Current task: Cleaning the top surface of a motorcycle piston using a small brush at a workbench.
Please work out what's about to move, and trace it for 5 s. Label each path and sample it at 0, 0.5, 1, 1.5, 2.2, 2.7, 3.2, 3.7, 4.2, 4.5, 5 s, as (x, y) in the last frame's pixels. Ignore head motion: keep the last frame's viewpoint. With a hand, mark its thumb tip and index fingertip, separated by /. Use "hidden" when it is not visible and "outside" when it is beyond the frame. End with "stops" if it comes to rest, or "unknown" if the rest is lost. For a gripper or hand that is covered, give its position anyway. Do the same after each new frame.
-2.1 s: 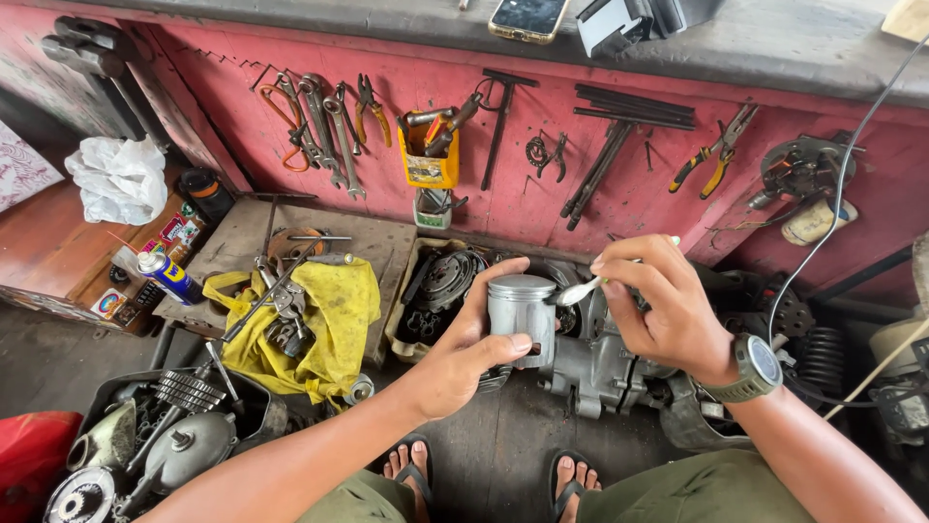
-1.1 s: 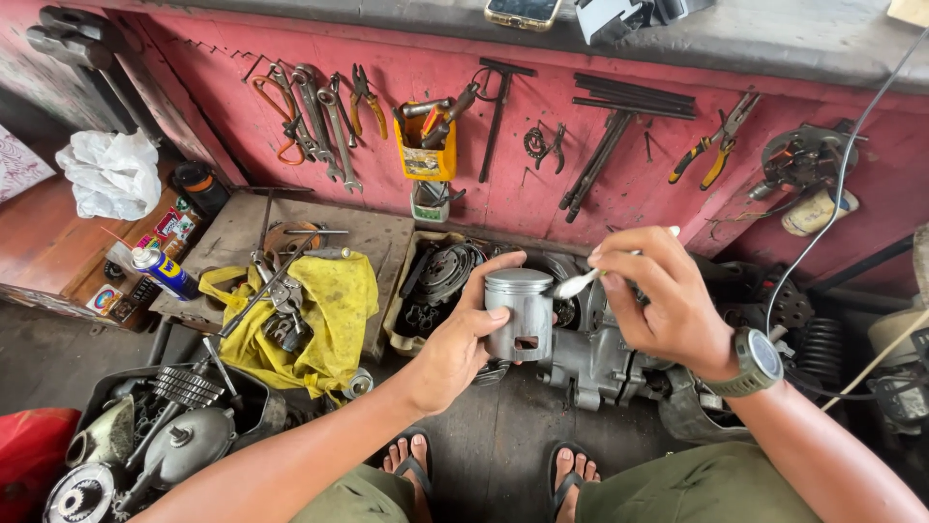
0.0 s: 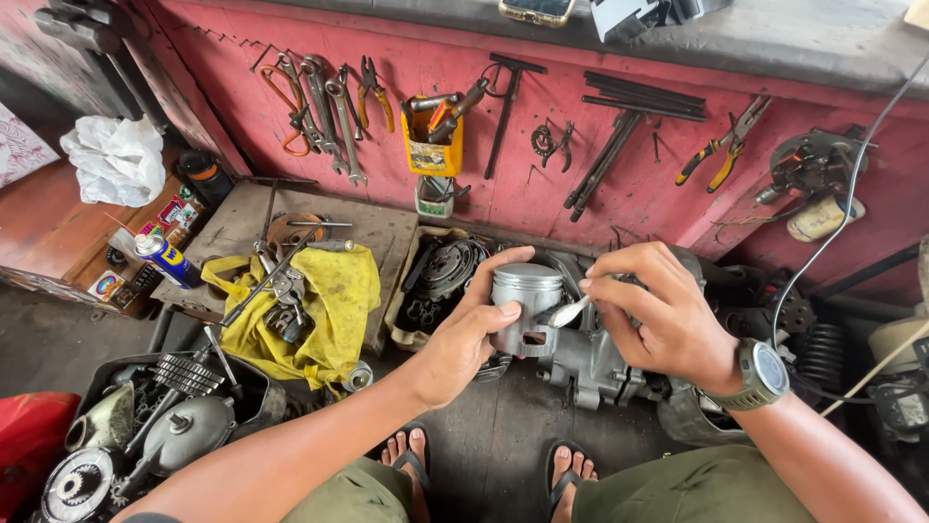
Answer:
silver motorcycle piston: (527, 309) (530, 310) (530, 310) (528, 310) (528, 308) (527, 308) (526, 305) (510, 275) (506, 258) (512, 261) (519, 266)
white and green toothbrush: (608, 291) (618, 266) (605, 289) (620, 269) (616, 271) (618, 265) (604, 285) (631, 268) (555, 305) stops
left hand: (512, 310)/(531, 251) (518, 310)/(536, 251) (519, 307)/(536, 251) (520, 308)/(535, 252) (519, 307)/(533, 248) (520, 305)/(533, 247) (515, 304)/(531, 246) (488, 263)/(519, 247) (486, 247)/(526, 223) (489, 249)/(524, 225) (499, 256)/(524, 253)
right hand: (602, 288)/(586, 291) (614, 267)/(603, 264) (600, 289)/(584, 291) (616, 271)/(604, 267) (609, 275)/(598, 271) (610, 270)/(600, 263) (600, 288)/(585, 287) (622, 266)/(609, 258) (551, 303)/(539, 301) (551, 307)/(536, 306) (545, 316)/(541, 318)

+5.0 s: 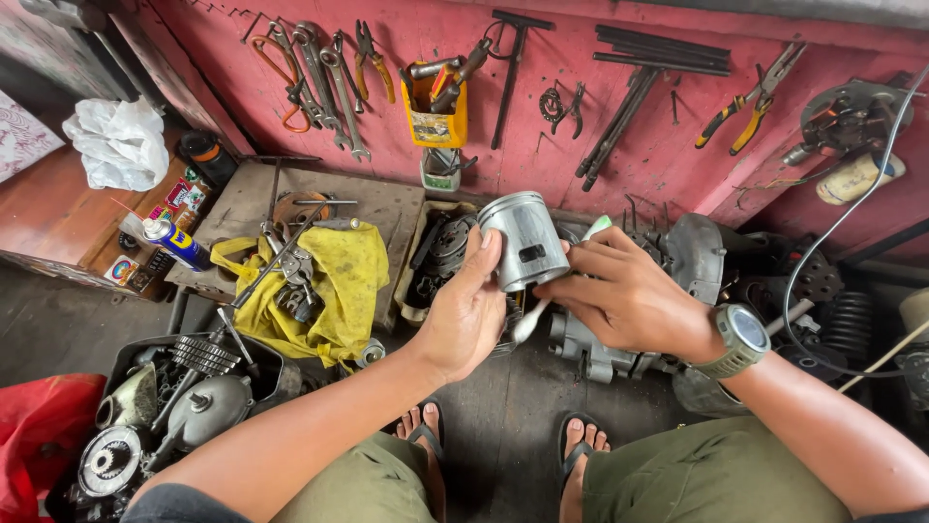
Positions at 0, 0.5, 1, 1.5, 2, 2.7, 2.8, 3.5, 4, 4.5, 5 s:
silver motorcycle piston: (524, 241) (526, 239) (526, 241) (522, 238) (527, 242) (536, 281) (536, 282) (536, 284) (547, 287) stops
white and green toothbrush: (562, 279) (563, 276) (562, 285) (559, 299) (595, 278) (629, 219) (618, 233) (613, 243) (627, 220) (618, 236) (624, 232)
left hand: (503, 231)/(530, 227) (501, 229)/(533, 220) (505, 228)/(541, 215) (506, 232)/(538, 205) (518, 229)/(542, 196) (549, 304)/(542, 237) (550, 306)/(542, 241) (547, 309)/(542, 236) (551, 321)/(544, 239) (551, 312)/(549, 246) (549, 315)/(551, 251)
right hand: (553, 292)/(549, 295) (555, 287)/(549, 292) (548, 295)/(538, 300) (543, 308)/(538, 303) (572, 297)/(564, 300) (618, 228)/(606, 228) (610, 243)/(595, 243) (605, 246)/(591, 247) (619, 233)/(608, 228) (607, 245)/(596, 241) (612, 242)/(601, 234)

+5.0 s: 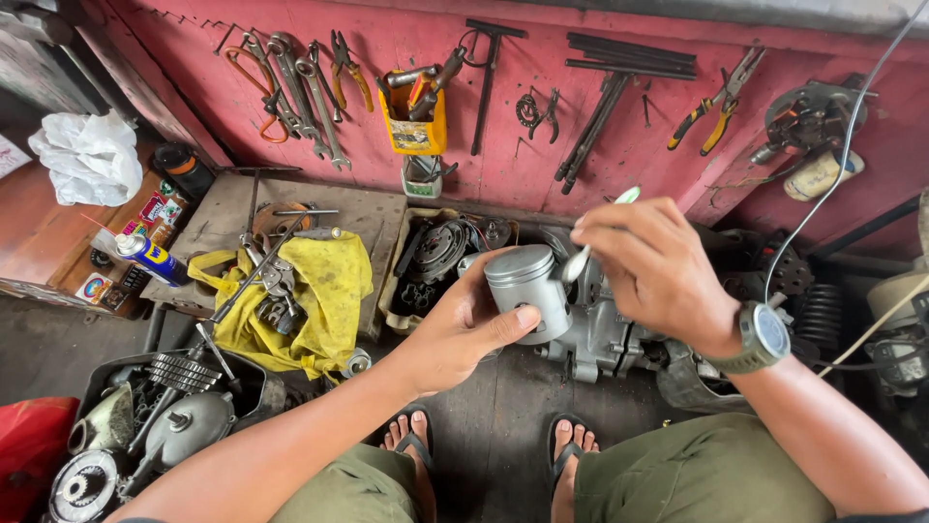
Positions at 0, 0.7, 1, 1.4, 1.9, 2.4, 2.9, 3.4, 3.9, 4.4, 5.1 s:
white and green toothbrush: (599, 235) (588, 248) (586, 251) (591, 246) (595, 246) stops
right hand: (589, 245)/(578, 238) (581, 253)/(564, 252) (585, 253)/(567, 250) (584, 253)/(568, 250) (586, 253)/(574, 247) stops

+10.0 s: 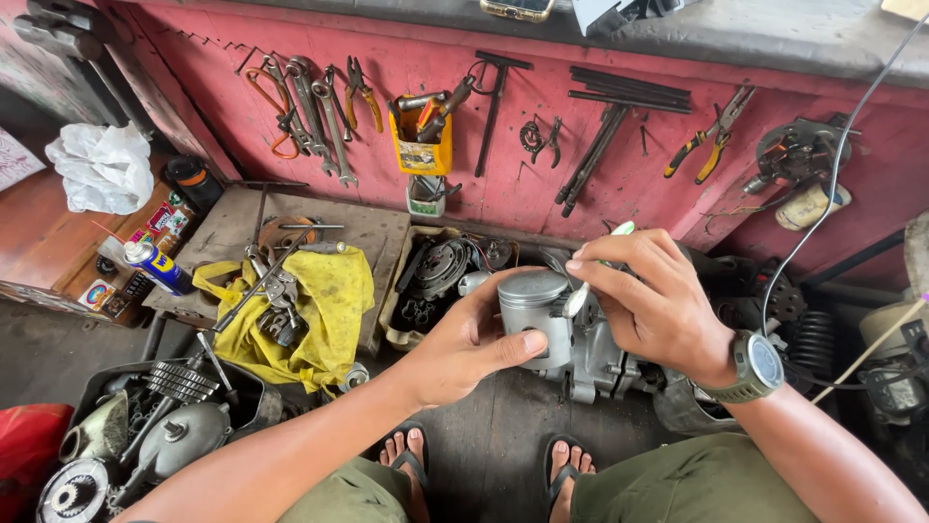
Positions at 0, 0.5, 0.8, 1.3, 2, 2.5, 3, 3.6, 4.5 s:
white and green toothbrush: (598, 269) (606, 262) (603, 260) (612, 247) (600, 263) (607, 256) (609, 255) (609, 255) (615, 246)
left hand: (545, 343)/(551, 272) (543, 341)/(548, 273) (542, 342)/(546, 271) (543, 340)/(548, 272) (542, 333)/(547, 266) (540, 333)/(548, 269) (543, 329)/(551, 272) stops
right hand: (588, 276)/(576, 272) (595, 270)/(582, 267) (595, 268)/(580, 262) (606, 258)/(589, 254) (594, 271)/(576, 266) (596, 267)/(582, 260) (598, 266)/(580, 258) (600, 265)/(581, 258) (611, 261)/(583, 238)

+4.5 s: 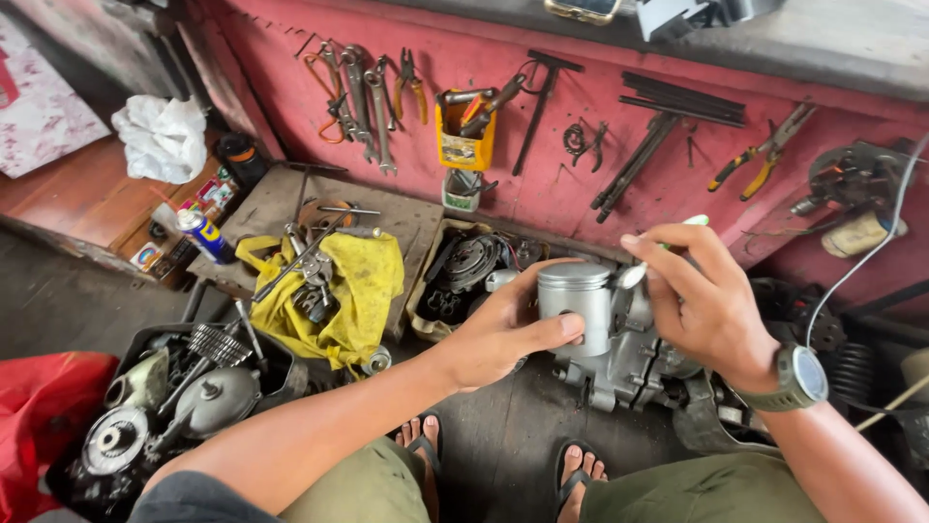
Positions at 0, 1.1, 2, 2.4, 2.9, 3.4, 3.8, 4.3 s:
white and green toothbrush: (662, 251) (657, 257) (652, 277) (666, 254) (659, 262) (651, 272) (658, 258) (657, 263)
left hand: (577, 321)/(589, 271) (565, 313)/(571, 254) (577, 318)/(583, 255) stops
right hand: (656, 266)/(630, 241) (653, 261)/(625, 243) (644, 275)/(615, 263) (656, 259)/(632, 243) (646, 267)/(621, 249) (636, 273)/(610, 261) (647, 262)/(622, 246) (646, 265)/(619, 250)

